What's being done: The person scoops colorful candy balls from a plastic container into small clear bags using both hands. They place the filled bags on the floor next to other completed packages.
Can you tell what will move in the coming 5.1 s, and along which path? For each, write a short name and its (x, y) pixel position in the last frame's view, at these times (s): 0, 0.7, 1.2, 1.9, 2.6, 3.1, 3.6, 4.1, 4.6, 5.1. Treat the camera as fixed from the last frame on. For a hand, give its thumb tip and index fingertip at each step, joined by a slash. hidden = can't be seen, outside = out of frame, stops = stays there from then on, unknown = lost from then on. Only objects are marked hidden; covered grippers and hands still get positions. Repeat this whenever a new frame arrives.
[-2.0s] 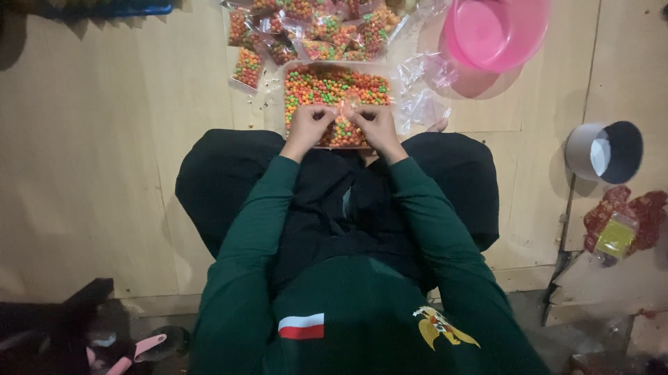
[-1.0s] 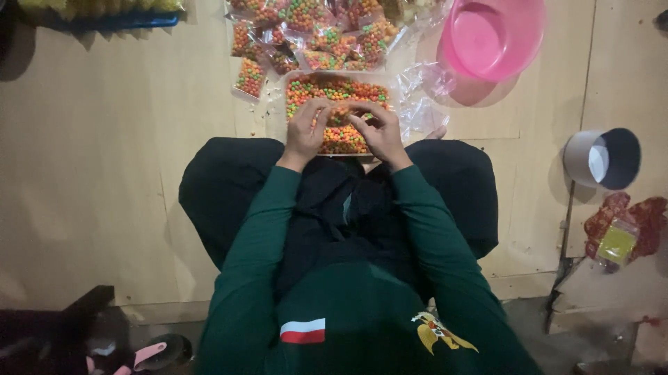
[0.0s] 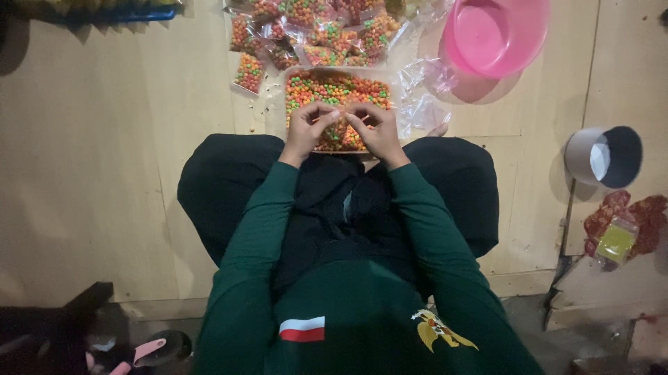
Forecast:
small clear bag of candy balls: (340, 125) (340, 118) (339, 122) (338, 117) (337, 128) (340, 128) (340, 119) (346, 107) (340, 110) (317, 47)
left hand: (340, 113)/(338, 108) (340, 112)/(335, 105) (343, 116)/(341, 110) (327, 106)/(332, 107) (344, 114)/(344, 111) (346, 117)/(343, 113) (336, 108)/(339, 108) (345, 116)/(338, 112) (329, 105)/(332, 101) (299, 92)/(290, 82)
right hand: (344, 114)/(345, 109) (347, 112)/(346, 107) (346, 116)/(344, 111) (355, 109)/(351, 105) (348, 113)/(347, 112) (348, 112)/(348, 114) (357, 106)/(353, 110) (358, 102)/(354, 103) (355, 103)/(353, 102) (382, 76)/(372, 60)

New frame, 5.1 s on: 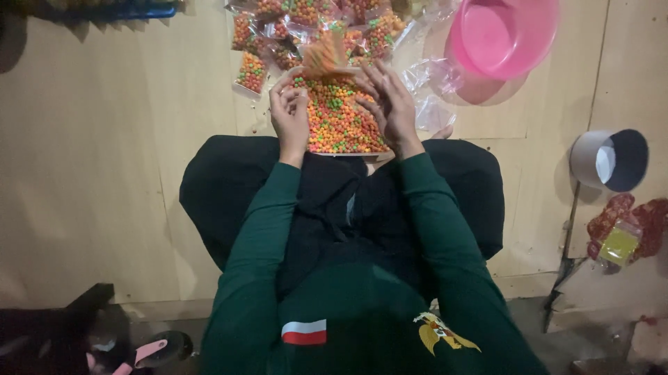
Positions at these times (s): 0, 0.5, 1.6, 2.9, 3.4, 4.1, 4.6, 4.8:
small clear bag of candy balls: (325, 54) (273, 79) stops
small clear zip bag: hidden hidden (421, 61) (349, 101) (352, 95) (356, 90) (351, 87) (351, 86)
left hand: (301, 92)/(292, 82) (326, 103)/(324, 98) (332, 107)/(325, 95) (356, 109)/(352, 110) (358, 89)/(353, 99) (348, 83)/(342, 85) (337, 77)/(334, 74) (337, 73)/(332, 69)
right hand: (386, 77)/(376, 60) (397, 96)/(401, 87) (411, 69)/(410, 53) (348, 113)/(353, 95) (353, 97)/(350, 82) (366, 88)/(358, 77) (363, 89)/(362, 76) (360, 86)/(360, 72)

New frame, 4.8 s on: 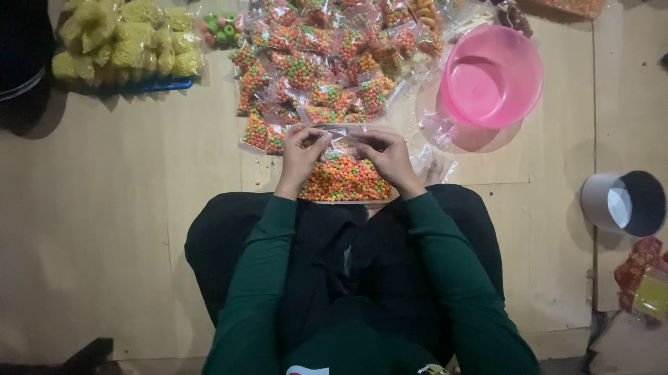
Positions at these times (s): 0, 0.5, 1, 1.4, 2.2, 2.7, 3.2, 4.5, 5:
small clear zip bag: (342, 145) (342, 146) (339, 144) (344, 160) (345, 159) (333, 144) (333, 146) (335, 146) (330, 143)
left hand: (329, 134)/(324, 130) (327, 144)/(325, 131) (321, 142)/(315, 129) (350, 173)/(350, 135) (351, 166)/(354, 140) (351, 145)/(336, 125) (350, 146)/(339, 131) (351, 149)/(344, 131) (348, 148)/(338, 127)
right hand: (351, 145)/(350, 132) (357, 144)/(356, 126) (363, 145)/(355, 129) (347, 160)/(345, 148) (353, 154)/(345, 148) (359, 175)/(367, 163) (365, 168)/(364, 164) (362, 169)/(362, 166) (362, 170)/(355, 167)

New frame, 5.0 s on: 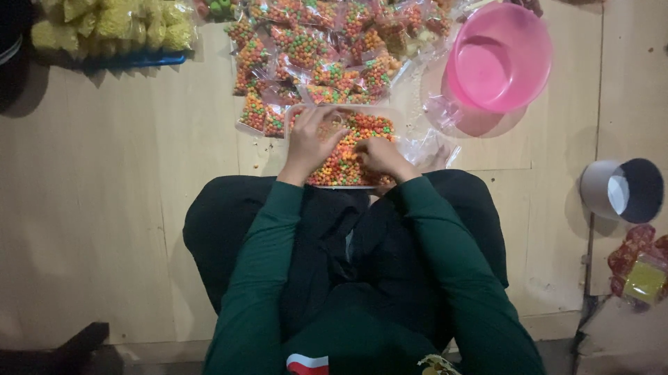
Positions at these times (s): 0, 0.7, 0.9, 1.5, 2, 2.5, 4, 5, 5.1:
small clear zip bag: (331, 126) (326, 128) (331, 131) (339, 132) (323, 125) (318, 123) (335, 130) (315, 128) (319, 130)
left hand: (349, 132)/(339, 109) (340, 137)/(334, 109) (343, 141)/(339, 115) (347, 145)/(346, 118) (341, 127)/(327, 105) (332, 129)/(321, 104) (345, 138)/(338, 113) (332, 121)/(317, 114) (338, 125)/(323, 116)
right hand: (361, 155)/(354, 152) (374, 126)/(366, 121) (373, 126)/(366, 120) (360, 132)/(352, 126) (367, 142)/(361, 137) (363, 145)/(351, 143) (363, 124)/(359, 120) (369, 136)/(366, 132) (369, 148)/(371, 144)

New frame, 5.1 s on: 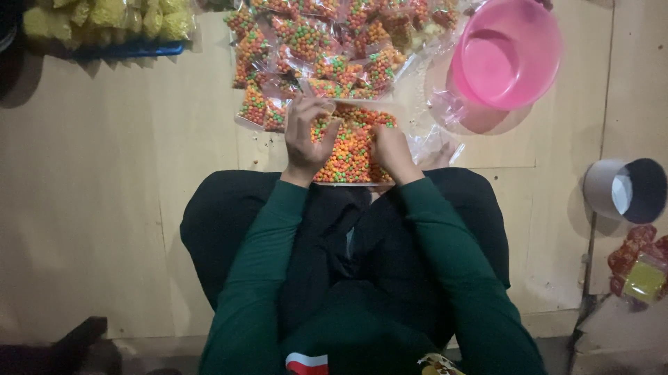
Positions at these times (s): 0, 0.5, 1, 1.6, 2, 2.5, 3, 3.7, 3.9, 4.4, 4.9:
left hand: (342, 121)/(327, 111) (343, 116)/(330, 111) (339, 117)/(329, 105) (348, 127)/(332, 96) (350, 128)/(336, 98) (348, 129)/(334, 101) (346, 119)/(327, 93) (347, 120)/(326, 96) (339, 112)/(323, 98) (346, 121)/(323, 94) (349, 121)/(334, 97)
right hand: (372, 144)/(373, 139) (363, 144)/(356, 140) (381, 120)/(374, 116) (372, 120)/(365, 115) (376, 119)/(367, 114) (376, 115)/(369, 111) (382, 110)/(379, 106) (360, 137)/(355, 133) (377, 126)/(375, 123) (363, 142)/(358, 138) (363, 148)/(356, 147)

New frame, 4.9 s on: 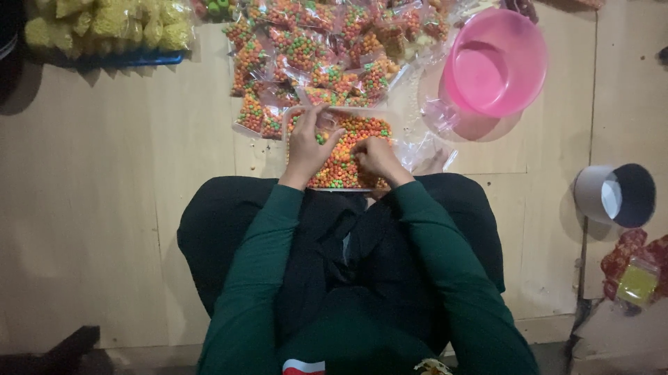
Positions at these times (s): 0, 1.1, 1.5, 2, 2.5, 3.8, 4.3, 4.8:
small clear zip bag: (325, 127) (335, 137) (337, 137) (337, 137) (337, 131) (315, 127) (331, 136) (336, 133)
left hand: (344, 129)/(329, 105) (341, 150)/(340, 121) (342, 150)/(341, 122) (340, 148)/(341, 122) (346, 139)/(338, 112) (330, 122)/(321, 118) (336, 148)/(332, 112) (345, 143)/(336, 108)
right hand: (358, 156)/(351, 154) (364, 131)/(356, 128) (360, 136)/(352, 132) (359, 136)/(349, 133) (365, 124)/(360, 121) (360, 144)/(353, 145) (378, 127)/(373, 124) (363, 126)/(356, 117)

